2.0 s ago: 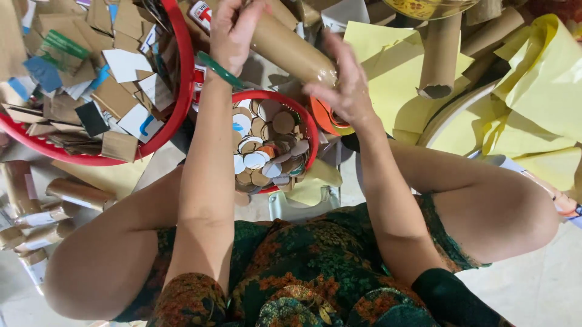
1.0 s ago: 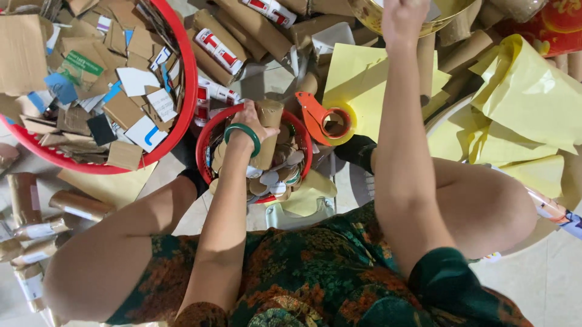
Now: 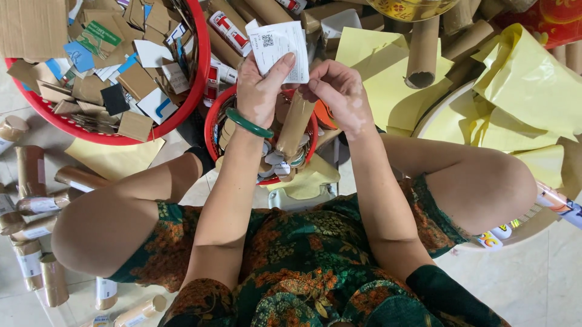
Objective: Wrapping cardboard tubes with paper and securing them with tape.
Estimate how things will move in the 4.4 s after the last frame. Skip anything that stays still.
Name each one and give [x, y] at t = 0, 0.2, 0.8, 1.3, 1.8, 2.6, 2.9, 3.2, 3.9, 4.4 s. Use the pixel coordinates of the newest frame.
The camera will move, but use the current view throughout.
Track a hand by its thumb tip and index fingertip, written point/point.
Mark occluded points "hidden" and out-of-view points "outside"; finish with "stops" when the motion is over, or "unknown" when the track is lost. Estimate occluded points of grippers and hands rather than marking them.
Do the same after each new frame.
taped brown cardboard tube: [296, 123] [296, 123] [296, 123] [296, 123] [295, 122] [291, 79] [290, 79] [294, 81] [296, 76] [266, 73]
white shipping label: [278, 51] [280, 52] [305, 67] [325, 56] [325, 64] [308, 78] [305, 79] [298, 85] [293, 86] hidden
left hand: [289, 58]/[286, 46] [290, 58]/[277, 43] [306, 75]/[304, 70] [232, 53]/[231, 50] [309, 105]/[304, 87] [268, 66]/[292, 59] [286, 73]/[299, 69] [280, 76]/[292, 69] [305, 85]/[304, 75] [245, 58]/[242, 48]
right hand: [312, 83]/[310, 83] [315, 81]/[313, 82] [314, 74]/[317, 74] [359, 64]/[359, 64] [333, 69]/[335, 57] [325, 82]/[324, 64] [322, 83]/[322, 64] [310, 90]/[318, 62] [321, 70]/[312, 61] [294, 103]/[296, 77]

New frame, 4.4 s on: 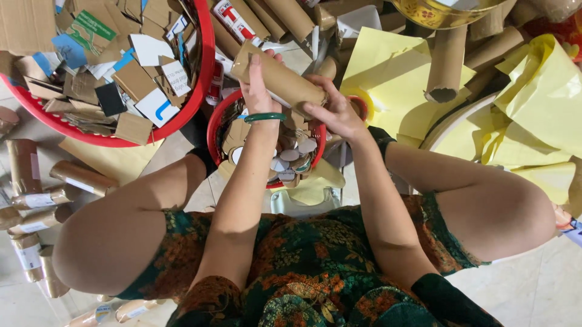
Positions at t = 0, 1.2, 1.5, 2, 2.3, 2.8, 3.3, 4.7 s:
taped brown cardboard tube: [280, 80] [288, 75] [258, 51] [228, 31] hidden hidden hidden hidden
white shipping label: hidden hidden [268, 38] [220, 39] hidden hidden hidden hidden
rolled red and white sticker sheet: [236, 22] [236, 22] [236, 22] [232, 36] [231, 43] [228, 54] [255, 62] [299, 61]
left hand: [256, 58]/[252, 47] [242, 59]/[250, 55] [271, 54]/[268, 46] [263, 57]/[257, 49] [170, 94]/[138, 57] [249, 82]/[247, 78] [267, 66]/[269, 58] [305, 85]/[289, 49]
right hand: [305, 109]/[308, 81] [333, 71]/[334, 51] [302, 79]/[308, 51] [331, 46]/[317, 37] [299, 51]/[295, 48] [252, 73]/[255, 55] [281, 85]/[282, 74] [305, 74]/[307, 60]

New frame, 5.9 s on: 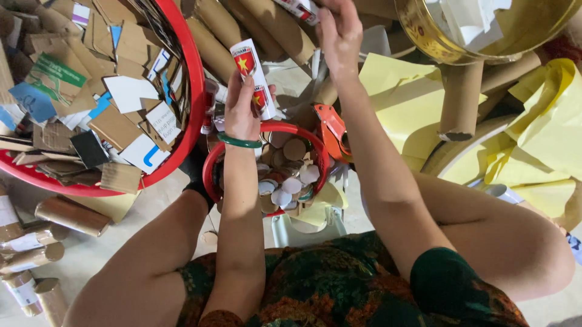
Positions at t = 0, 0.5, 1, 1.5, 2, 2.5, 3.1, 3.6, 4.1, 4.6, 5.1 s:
rolled red and white sticker sheet: [253, 79] [246, 81] [245, 74] [243, 71] [295, 96] [291, 97] [299, 77] [339, 86] [338, 117] hidden hidden
yellow paper sheet: [405, 104] [405, 104] [405, 104] [405, 104] [405, 104] [406, 114] [324, 98] [310, 80] [307, 114] [297, 98] [279, 102]
left hand: [248, 80]/[251, 68] [240, 83]/[239, 69] [239, 74]/[238, 63] [239, 72]/[241, 58] [299, 93]/[298, 83] [285, 93]/[293, 85] [297, 94]/[299, 81] [326, 106]/[323, 87] [239, 109]/[254, 77] [277, 95]/[305, 76] [278, 94]/[287, 86]
right hand: [326, 12]/[327, 7] outside unknown

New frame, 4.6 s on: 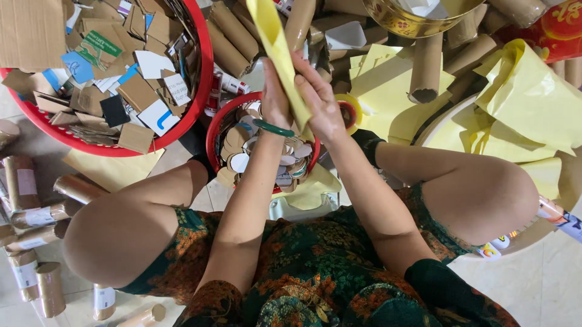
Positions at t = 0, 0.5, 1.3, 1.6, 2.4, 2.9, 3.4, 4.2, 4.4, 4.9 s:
yellow paper sheet: [282, 64] [266, 68] [244, 76] [249, 76] [236, 62] [226, 63] [183, 42] [239, 35] [232, 30] [271, 57]
brown cardboard tube: [299, 24] [299, 24] [299, 24] [299, 24] [299, 24] [299, 24] [299, 40] [275, 65] [275, 55] [290, 62]
left hand: [264, 62]/[291, 49] [265, 62]/[275, 57] [212, 61]/[229, 57] [211, 69]/[233, 59] [236, 59]/[240, 52] [252, 60]/[242, 54] [210, 37]/[197, 29] [231, 15]/[214, 12] [239, 22]/[219, 14] [286, 66]/[278, 51]
right hand: [295, 82]/[292, 58] [293, 98]/[287, 76] [293, 116]/[289, 68] [278, 101]/[283, 90] [266, 93]/[276, 87] [276, 89]/[285, 82] [301, 19]/[316, 20] [282, 90]/[270, 44] [283, 85]/[272, 42] [282, 80]/[281, 38]

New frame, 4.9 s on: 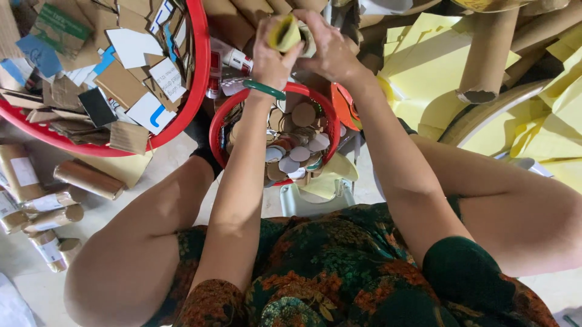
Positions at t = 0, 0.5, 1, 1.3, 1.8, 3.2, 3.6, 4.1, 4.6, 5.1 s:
yellow paper sheet: [285, 34] [301, 52] [304, 49] [300, 36] [297, 36] hidden hidden hidden hidden hidden
brown cardboard tube: [306, 44] [300, 53] [307, 53] [305, 41] [309, 57] stops
orange tape dispenser: [347, 105] [347, 105] [347, 105] [347, 105] [369, 101] [378, 92] [391, 89] [396, 103] [361, 89] [350, 86]
left hand: [301, 44]/[293, 24] [303, 67]/[293, 24] [305, 51]/[303, 33] [292, 43]/[295, 23] [298, 106]/[295, 97] [276, 39]/[274, 31] [291, 19]/[290, 18] [254, 9]/[257, 14] [274, 28]/[259, 25] [303, 53]/[292, 23]
right hand: [296, 62]/[297, 11] [313, 60]/[314, 51] [310, 49]/[315, 24] [309, 41]/[309, 28] [343, 72]/[351, 63] [370, 105]/[376, 67] [372, 98]/[375, 62] [383, 106]/[386, 70] [344, 101]/[357, 71] [331, 102]/[346, 71]

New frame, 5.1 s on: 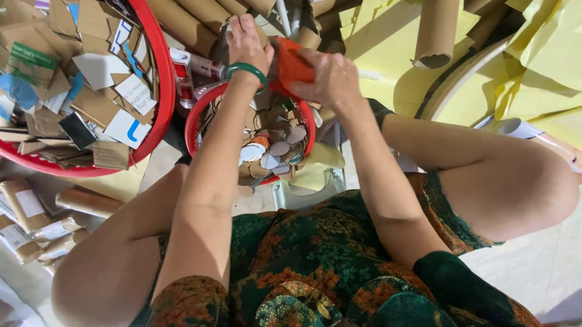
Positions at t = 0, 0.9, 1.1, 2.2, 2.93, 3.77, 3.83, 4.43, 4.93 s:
brown cardboard tube: [259, 44] hidden hidden [261, 37] [260, 26] [270, 71] [269, 89] [277, 89] [265, 127]
round cardboard disc: [257, 36] hidden hidden [259, 30] outside [260, 23] [266, 46] [276, 65] hidden
orange tape dispenser: [293, 65] [295, 44] [292, 41] [305, 64] [318, 81] [324, 86] stops
white shipping label: hidden hidden hidden hidden hidden hidden hidden [307, 24] [250, 56]
left hand: [267, 45]/[248, 17] [233, 8]/[246, 7] [235, 4]/[247, 8] [242, 12]/[236, 19] outside [279, 50]/[263, 40] [280, 68]/[259, 57] [281, 98]/[239, 67] [257, 69]/[261, 57]
right hand: [293, 87]/[302, 53] [311, 72]/[311, 24] [312, 69]/[307, 25] [305, 80]/[316, 47] [317, 101]/[325, 58] unknown

